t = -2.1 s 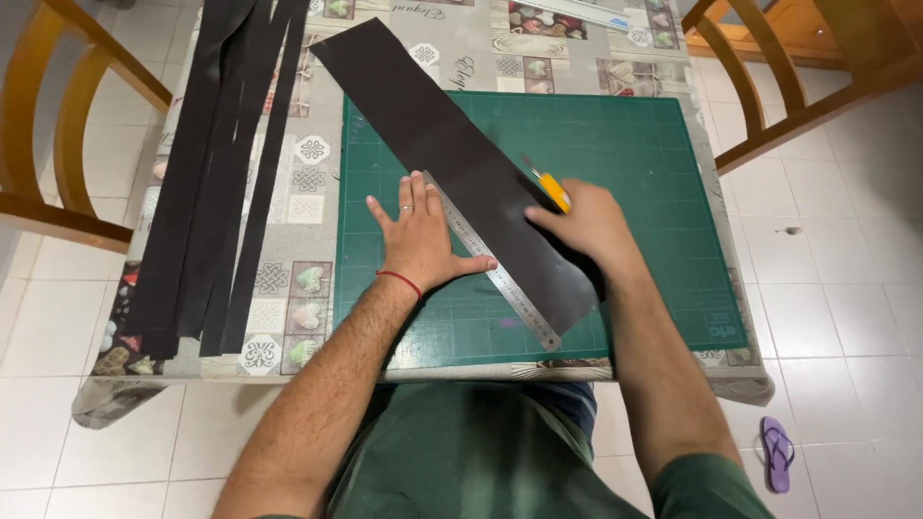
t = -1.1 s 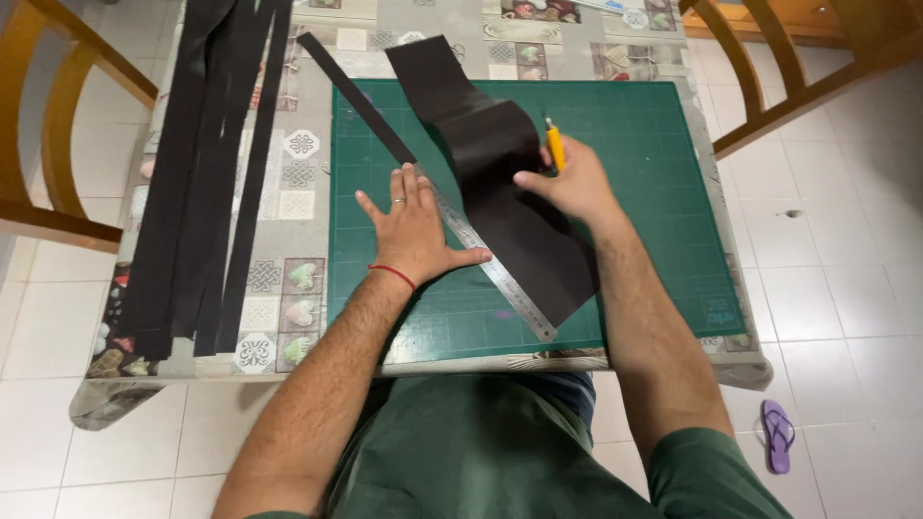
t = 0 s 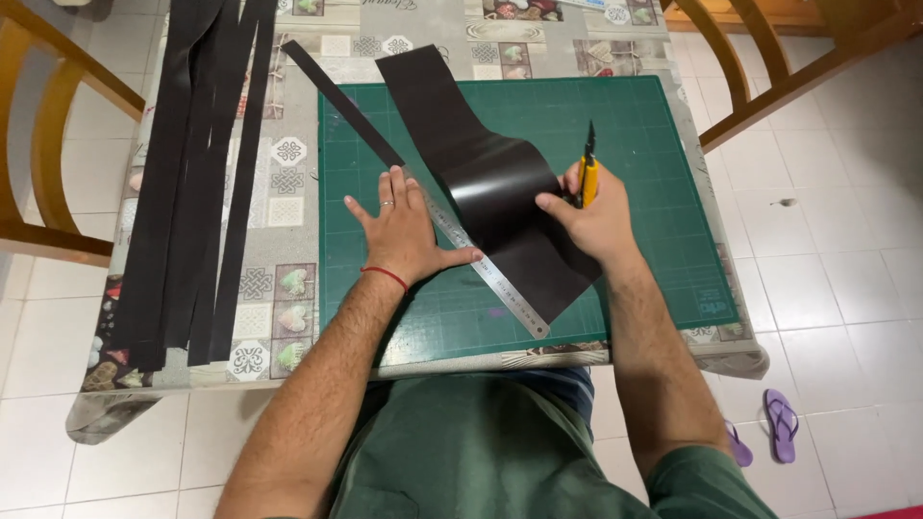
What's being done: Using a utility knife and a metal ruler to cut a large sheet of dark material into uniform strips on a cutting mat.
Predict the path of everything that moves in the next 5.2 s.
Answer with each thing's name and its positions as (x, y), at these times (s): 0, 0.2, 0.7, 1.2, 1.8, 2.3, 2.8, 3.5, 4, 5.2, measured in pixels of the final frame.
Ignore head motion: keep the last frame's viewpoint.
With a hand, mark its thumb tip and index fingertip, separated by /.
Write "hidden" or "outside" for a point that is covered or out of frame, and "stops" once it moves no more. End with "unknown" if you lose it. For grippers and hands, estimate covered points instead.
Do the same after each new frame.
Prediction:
yellow utility knife: (590, 173) (575, 178) (522, 277) (514, 277) (559, 335) (589, 299) (562, 254) (526, 353) (566, 363) (606, 318)
metal ruler: (477, 255) (477, 255) (477, 255) (477, 255) (477, 255) (477, 255) (477, 255) (469, 255) (484, 263) (513, 264)
wide dark sheet: (493, 180) (482, 166) (447, 157) (447, 157) (447, 157) (447, 157) (464, 149) (517, 145) stops
narrow dark strip: (392, 159) (392, 159) (392, 159) (392, 159) (392, 159) (392, 159) (392, 159) (400, 165) (419, 185) (267, 152)
left hand: (482, 258)/(412, 184) (483, 259)/(412, 184) (482, 255)/(412, 182) (483, 253)/(413, 181) (486, 256)/(408, 181) (483, 259)/(409, 183) (480, 262)/(413, 183) (477, 243)/(419, 188) (459, 215)/(403, 165) (367, 201)/(366, 147)
right hand: (540, 200)/(576, 193) (542, 188)/(561, 188) (526, 298)/(516, 267) (520, 298)/(516, 279) (582, 364)/(567, 328) (574, 320)/(590, 312) (549, 277)/(571, 258) (518, 374)/(538, 356) (545, 359)/(548, 361) (589, 342)/(570, 310)

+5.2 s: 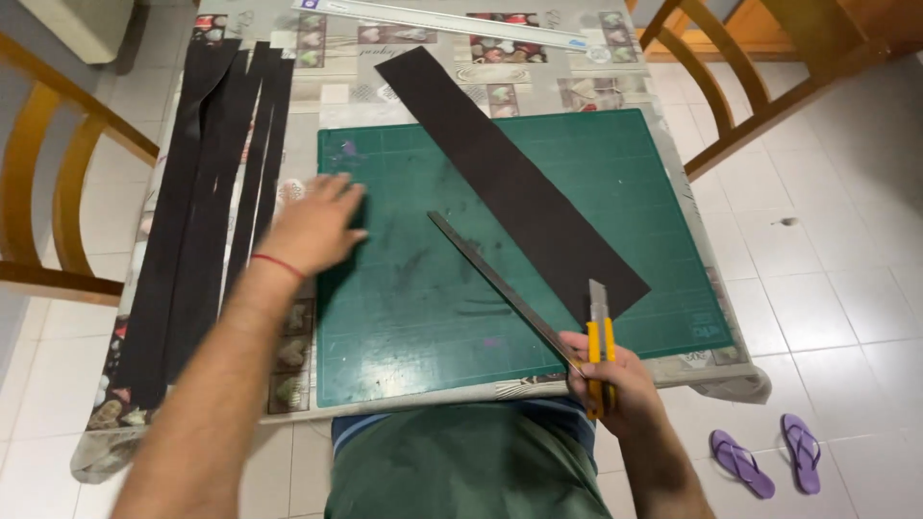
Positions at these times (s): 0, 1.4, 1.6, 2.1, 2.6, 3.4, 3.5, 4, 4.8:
yellow utility knife: (600, 343) (622, 291) (637, 289) (645, 290) (646, 290) (615, 286) (598, 292) (588, 283) (589, 266)
metal ruler: (505, 293) (592, 194) (617, 194) (627, 200) (627, 199) (578, 203) (557, 200) (551, 199) (546, 199)
wide dark sheet: (506, 176) (500, 234) (501, 234) (501, 234) (501, 234) (500, 237) (511, 247) (526, 262) (536, 268)
narrow dark strip: (268, 195) (263, 229) stops
left hand: (363, 237)/(362, 185) (535, 318)/(532, 284) (532, 316)/(530, 285) (531, 315)/(529, 285) (531, 316)/(530, 285) (502, 271)/(478, 231) (509, 281)/(484, 242) stops
right hand: (583, 368)/(565, 335) (598, 302)/(599, 287) (615, 294)/(609, 282) (626, 294)/(613, 281) (626, 295)/(615, 281) (587, 299)/(591, 288) (571, 303)/(581, 294) (567, 290)/(572, 290) (569, 286)/(565, 273)

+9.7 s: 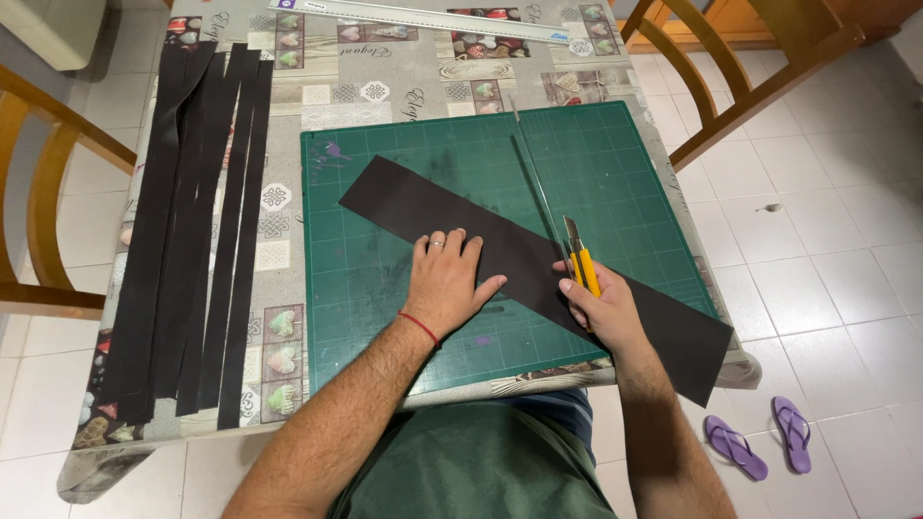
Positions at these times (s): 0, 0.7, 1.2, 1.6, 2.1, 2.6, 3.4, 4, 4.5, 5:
yellow utility knife: (583, 264) (616, 284) (593, 307) (559, 303) (553, 301) (528, 311) (525, 304) stops
metal ruler: (541, 196) (569, 213) (519, 225) (470, 234) (458, 237) (440, 263) (445, 273) (441, 276) stops
wide dark sheet: (525, 265) (547, 283) (553, 290) (545, 271) stops
left hand: (502, 279)/(477, 242) (453, 257)/(423, 220) (400, 262)/(380, 236) (399, 259)/(374, 240) (400, 260)/(374, 246) (342, 245)/(346, 228) (367, 254)/(368, 229) (367, 255)/(367, 243) (346, 256)/(369, 237) (354, 251)/(366, 247)
right hand: (562, 282)/(558, 267) (595, 304)/(590, 289) (575, 320)/(573, 293) (543, 316)/(542, 279) (533, 311)/(536, 283) (513, 320)/(511, 292) (515, 317)/(512, 288) (513, 321)/(508, 294) stops

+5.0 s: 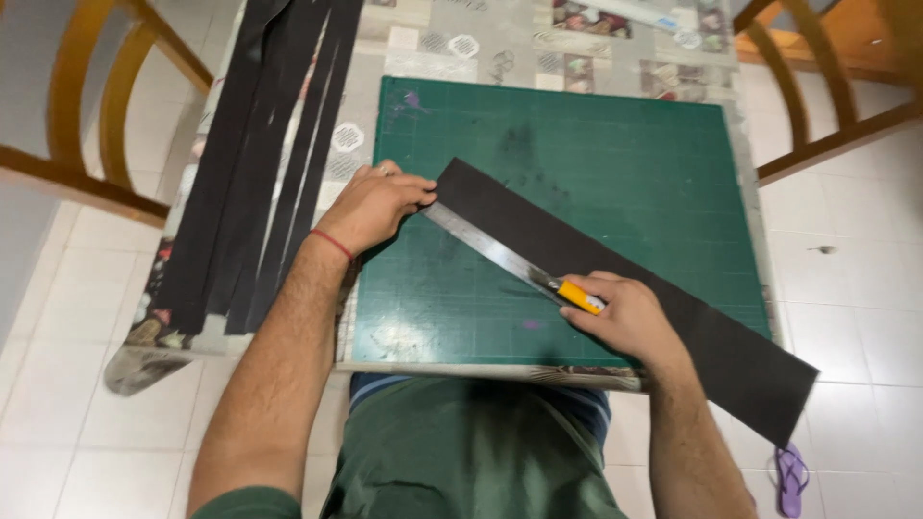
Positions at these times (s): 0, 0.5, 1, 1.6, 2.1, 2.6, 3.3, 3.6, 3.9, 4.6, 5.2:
yellow utility knife: (575, 296) (576, 291) (580, 295) (576, 300) (573, 297) (575, 296) (578, 299) (576, 298) (575, 297) (594, 301) (616, 305)
metal ruler: (495, 251) (501, 252) (488, 257) (486, 258) (483, 258) (485, 257) (484, 259) (483, 257) (482, 256) (499, 261) (532, 265)
right hand: (564, 315)/(563, 278) (562, 310)/(562, 274) (569, 317)/(566, 284) (568, 322)/(561, 288) (567, 320)/(557, 285) (566, 319)/(557, 285) (569, 321)/(558, 286) (569, 320)/(557, 285) (568, 319)/(556, 284) (578, 320)/(591, 296) (600, 323)/(615, 300)

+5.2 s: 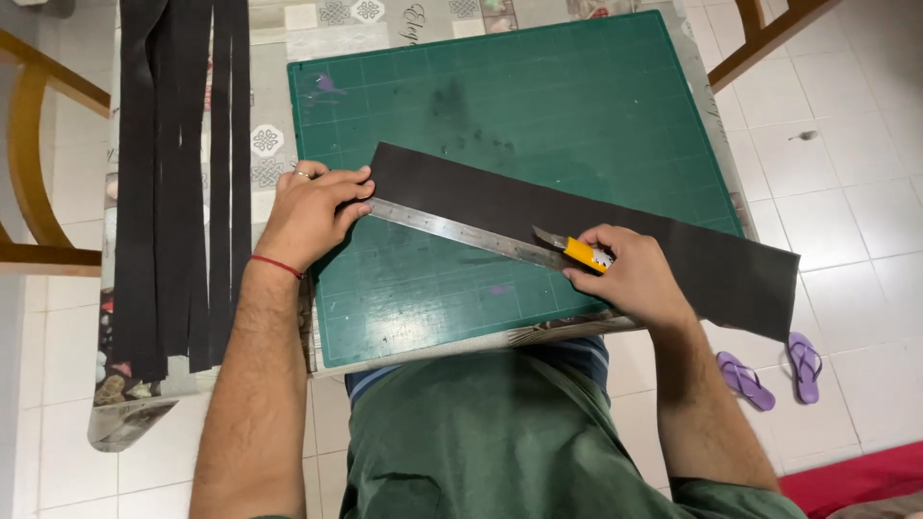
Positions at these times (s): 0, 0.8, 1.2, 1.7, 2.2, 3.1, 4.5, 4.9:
yellow utility knife: (581, 252) (560, 267) (492, 228) (379, 153) (377, 154) (437, 220) (543, 305) (380, 159)
metal ruler: (472, 236) (460, 236) (423, 236) (412, 243) stops
wide dark sheet: (568, 225) (547, 235) (471, 211) (433, 205) stops
left hand: (367, 208)/(371, 198) (394, 200)/(377, 189) (454, 249)/(369, 180) stops
right hand: (569, 274)/(579, 247) (549, 286)/(559, 263) (492, 253)/(480, 202) (398, 178)/(381, 142) (395, 182)/(380, 148) (457, 242)/(440, 219) (580, 340)/(547, 299) (395, 181)/(381, 150)

